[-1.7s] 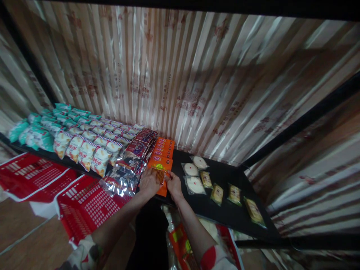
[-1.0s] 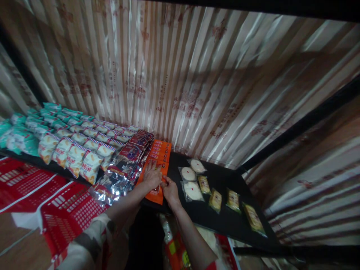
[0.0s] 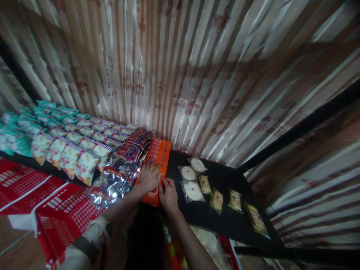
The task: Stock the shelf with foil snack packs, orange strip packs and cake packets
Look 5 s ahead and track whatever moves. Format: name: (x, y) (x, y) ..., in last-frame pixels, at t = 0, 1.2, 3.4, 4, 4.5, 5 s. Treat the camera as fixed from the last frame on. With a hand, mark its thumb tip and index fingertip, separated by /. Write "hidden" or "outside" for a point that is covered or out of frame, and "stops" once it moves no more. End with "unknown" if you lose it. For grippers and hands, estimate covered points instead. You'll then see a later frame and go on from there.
orange strip snack pack: (175, 256) (175, 256) outside outside outside outside
left hand: (160, 174)/(160, 164) (169, 197)/(173, 193) outside unknown
right hand: (161, 185)/(160, 178) (173, 203)/(167, 195) outside outside outside outside/(190, 263)

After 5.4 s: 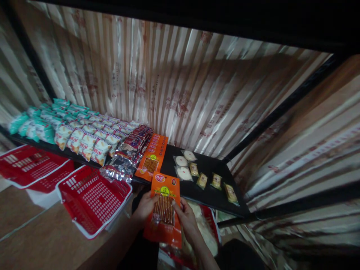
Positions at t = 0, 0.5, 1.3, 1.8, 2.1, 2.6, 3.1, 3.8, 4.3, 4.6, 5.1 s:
orange strip snack pack: (164, 209) (158, 189) (152, 172) (151, 172) (152, 171) (151, 173) stops
left hand: (163, 196)/(164, 193) (153, 179)/(153, 173) (149, 171)/(149, 167) (151, 172)/(151, 167) (154, 169)/(153, 163) (156, 166)/(156, 159) stops
right hand: (173, 202)/(172, 200) (165, 186)/(165, 185) (158, 173)/(162, 168) (157, 171)/(160, 166) (157, 171)/(162, 164) (157, 171)/(163, 165) (158, 171)/(161, 165) (157, 163)/(156, 159) (165, 158)/(165, 155) (164, 157)/(165, 154) (165, 152)/(165, 151)

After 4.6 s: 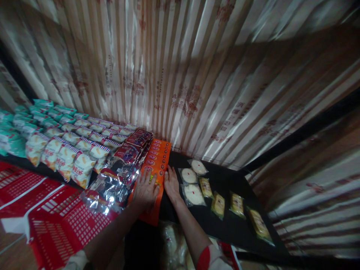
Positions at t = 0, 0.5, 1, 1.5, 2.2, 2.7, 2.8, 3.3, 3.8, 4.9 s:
right hand: (167, 172)/(167, 166) (167, 164)/(167, 162) (167, 161)/(167, 159) (165, 160)/(166, 157) (158, 159)/(159, 153) (156, 158)/(159, 150) (157, 158)/(161, 150) (171, 185)/(173, 177) (189, 225)/(185, 212) (176, 175)/(173, 168)

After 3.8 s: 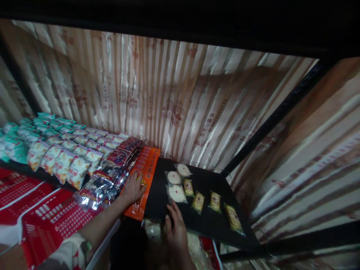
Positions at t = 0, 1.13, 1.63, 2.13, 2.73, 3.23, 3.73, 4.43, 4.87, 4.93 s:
right hand: (168, 216)/(166, 206) (160, 175)/(160, 171) unknown

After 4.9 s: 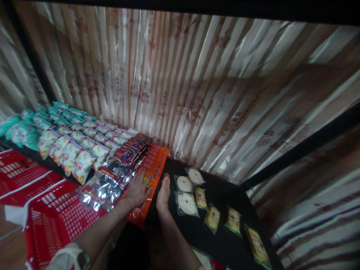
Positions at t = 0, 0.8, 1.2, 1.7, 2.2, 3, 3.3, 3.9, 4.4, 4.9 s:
round white cake packet: (187, 203) (187, 205) (189, 228) (197, 255) (198, 251) (184, 211) (173, 180) (181, 174) (176, 161) (175, 161)
left hand: (151, 187)/(152, 176) (180, 218)/(184, 203) (183, 249)/(189, 227) (198, 267)/(196, 251) (193, 243)/(194, 231) (184, 209)/(181, 204) (169, 180)/(168, 175) (175, 172)/(175, 170) (172, 168)/(175, 162) (173, 169)/(175, 163)
right hand: (167, 178)/(167, 174) (187, 223)/(185, 205) (191, 258)/(188, 229) (205, 269)/(197, 250) (215, 268)/(203, 247) (194, 216)/(189, 209) (180, 181)/(178, 180) (187, 176)/(185, 176) (180, 163)/(180, 164) (180, 162)/(179, 163)

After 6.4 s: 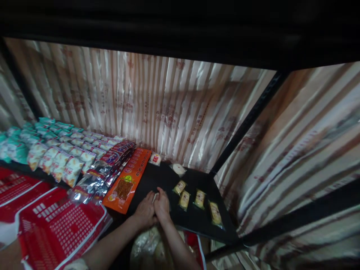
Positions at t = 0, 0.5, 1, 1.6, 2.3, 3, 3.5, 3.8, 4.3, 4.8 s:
round white cake packet: (155, 197) (154, 219) (155, 240) (156, 235) (157, 222) (155, 199) (153, 186) (155, 180) (155, 170) (156, 164)
left hand: (157, 218)/(159, 196) (153, 230)/(158, 212) unknown
right hand: (159, 195)/(156, 188) (159, 218)/(154, 208) (160, 233)/(156, 221) (162, 224)/(160, 216) (162, 220)/(160, 216) (161, 200)/(158, 199) (158, 189)/(157, 189) (158, 183)/(158, 184) (159, 174)/(158, 175) (159, 168)/(158, 168)

